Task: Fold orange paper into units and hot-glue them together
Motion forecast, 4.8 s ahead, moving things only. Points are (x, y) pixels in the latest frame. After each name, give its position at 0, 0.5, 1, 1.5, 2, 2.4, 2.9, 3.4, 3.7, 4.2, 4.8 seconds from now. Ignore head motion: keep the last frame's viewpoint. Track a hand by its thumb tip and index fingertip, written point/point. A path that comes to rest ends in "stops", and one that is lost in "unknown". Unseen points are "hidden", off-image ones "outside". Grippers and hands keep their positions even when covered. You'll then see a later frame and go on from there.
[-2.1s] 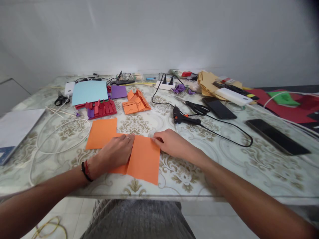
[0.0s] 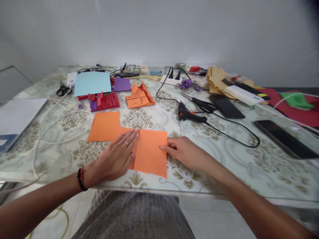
orange paper sheet: (152, 152) (151, 153) (151, 153) (153, 154) (156, 143) (155, 142) (154, 141) (154, 140) (155, 140) (159, 131) (148, 132)
orange paper sheet: (125, 147) (124, 148) (124, 147) (124, 147) (126, 140) (127, 140) (127, 140) (127, 140) (127, 140) (127, 138) (116, 147)
left hand: (133, 153)/(141, 135) (133, 153)/(141, 136) (134, 153)/(141, 135) (134, 153)/(140, 135) (134, 153)/(140, 136) (134, 154)/(139, 136) (135, 156)/(139, 136) (135, 155)/(140, 135) (135, 155)/(139, 136) (135, 152)/(138, 132) (137, 127)/(136, 109)
right hand: (161, 146)/(173, 153) (161, 147)/(171, 155) (159, 148)/(171, 158) (162, 155)/(172, 166) (163, 149)/(171, 158) (163, 153)/(174, 163) (163, 156)/(174, 166) (164, 156)/(176, 166) (164, 157)/(178, 168) (170, 144)/(175, 152) (158, 117)/(161, 124)

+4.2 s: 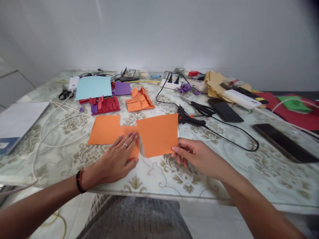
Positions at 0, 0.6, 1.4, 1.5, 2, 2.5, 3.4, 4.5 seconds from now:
orange paper sheet: (159, 135) (147, 136) (139, 144) (140, 145) (136, 136) (126, 119) (130, 121) (126, 124)
orange paper sheet: (127, 142) (116, 152) stops
large black-handled scissors: (199, 108) (199, 108) (199, 108) (198, 106) (218, 78) (200, 91) (154, 125) (152, 128)
left hand: (135, 156)/(138, 136) (136, 131)/(136, 113) (139, 134)/(134, 124) (139, 135)/(134, 123) (128, 117)/(132, 118) (110, 106)/(115, 104) (115, 109)/(118, 104) (119, 112)/(122, 116)
right hand: (170, 148)/(175, 156) (157, 121)/(160, 128) (201, 103)/(203, 101) (199, 105)/(202, 103) (205, 86)/(207, 93) unknown

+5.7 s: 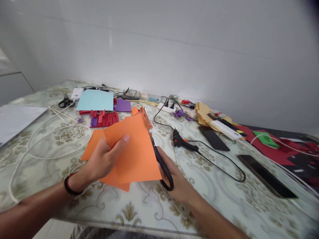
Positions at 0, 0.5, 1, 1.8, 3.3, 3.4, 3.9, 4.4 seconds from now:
orange paper sheet: (132, 149) (132, 149) (132, 149) (131, 148) (94, 135) (93, 137) (98, 140) (98, 140)
large black-handled scissors: (156, 150) (155, 149) (155, 149) (156, 150) hidden (205, 136) (203, 138) (217, 140)
left hand: (129, 136)/(129, 142) (129, 136)/(131, 139) (128, 135)/(132, 138) (128, 135)/(130, 136) (103, 127)/(98, 123) (101, 129)/(97, 124) (99, 133)/(98, 117) (98, 131)/(104, 123)

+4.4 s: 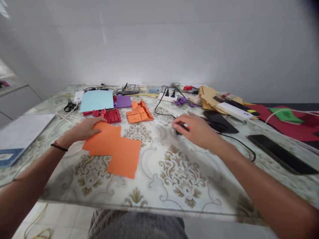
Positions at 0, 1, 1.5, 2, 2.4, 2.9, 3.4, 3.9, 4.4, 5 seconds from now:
orange paper sheet: (103, 137) (151, 124) (149, 126) (149, 129) (150, 127) (144, 148) (139, 142) (139, 134) (142, 130) (143, 133)
orange paper sheet: (125, 157) (125, 159) (119, 153) (112, 147) (105, 140) stops
left hand: (101, 129)/(106, 121) (131, 155)/(136, 136) unknown
right hand: (176, 125)/(174, 126) (160, 132)/(154, 126) (158, 135)/(153, 128) (158, 137)/(152, 131) (158, 133)/(153, 129) (154, 146)/(148, 146) (153, 144)/(144, 135) (149, 147)/(144, 137) (154, 133)/(149, 136) (154, 131)/(151, 137)

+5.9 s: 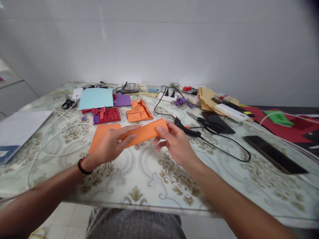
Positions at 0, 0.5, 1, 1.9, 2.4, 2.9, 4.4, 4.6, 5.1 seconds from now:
orange paper sheet: (144, 133) (143, 139) (144, 144) (144, 151) (141, 160) (142, 163) (142, 156) (144, 152) (144, 151)
left hand: (136, 135)/(140, 126) (137, 142)/(145, 129) (139, 149)/(152, 141) (141, 153)/(143, 147) (141, 146)/(134, 151) (143, 143)/(136, 150) (142, 143)/(136, 147) (143, 148)/(135, 155) (142, 147)/(135, 154)
right hand: (156, 127)/(155, 124) (152, 131)/(153, 135) (151, 134)/(153, 138) (153, 132)/(156, 139) (145, 140)/(151, 148) (144, 141)/(154, 151) (141, 145)/(149, 154) (143, 142)/(149, 150) (144, 141)/(150, 149)

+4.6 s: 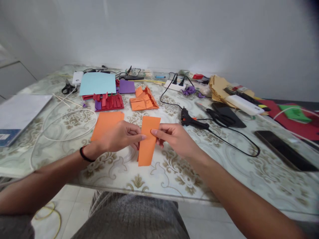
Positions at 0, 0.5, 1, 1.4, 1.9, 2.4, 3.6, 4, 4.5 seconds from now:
orange paper sheet: (149, 141) (148, 141) (148, 143) (148, 144) (147, 138) (147, 136) (144, 126) (143, 123) (141, 121)
left hand: (148, 137)/(139, 143) (147, 136)/(139, 142) (147, 138)/(139, 145) (147, 139)/(139, 146) (145, 136)/(137, 142) (147, 134)/(136, 139) (145, 124)/(139, 131) (144, 122)/(137, 130) (142, 118)/(135, 125)
right hand: (149, 131)/(153, 139) (149, 130)/(154, 139) (151, 125)/(159, 138) (152, 123)/(158, 136) (149, 128)/(151, 138) (147, 131)/(152, 141) (146, 132)/(151, 140) (146, 133)/(150, 140) (144, 135)/(153, 148)

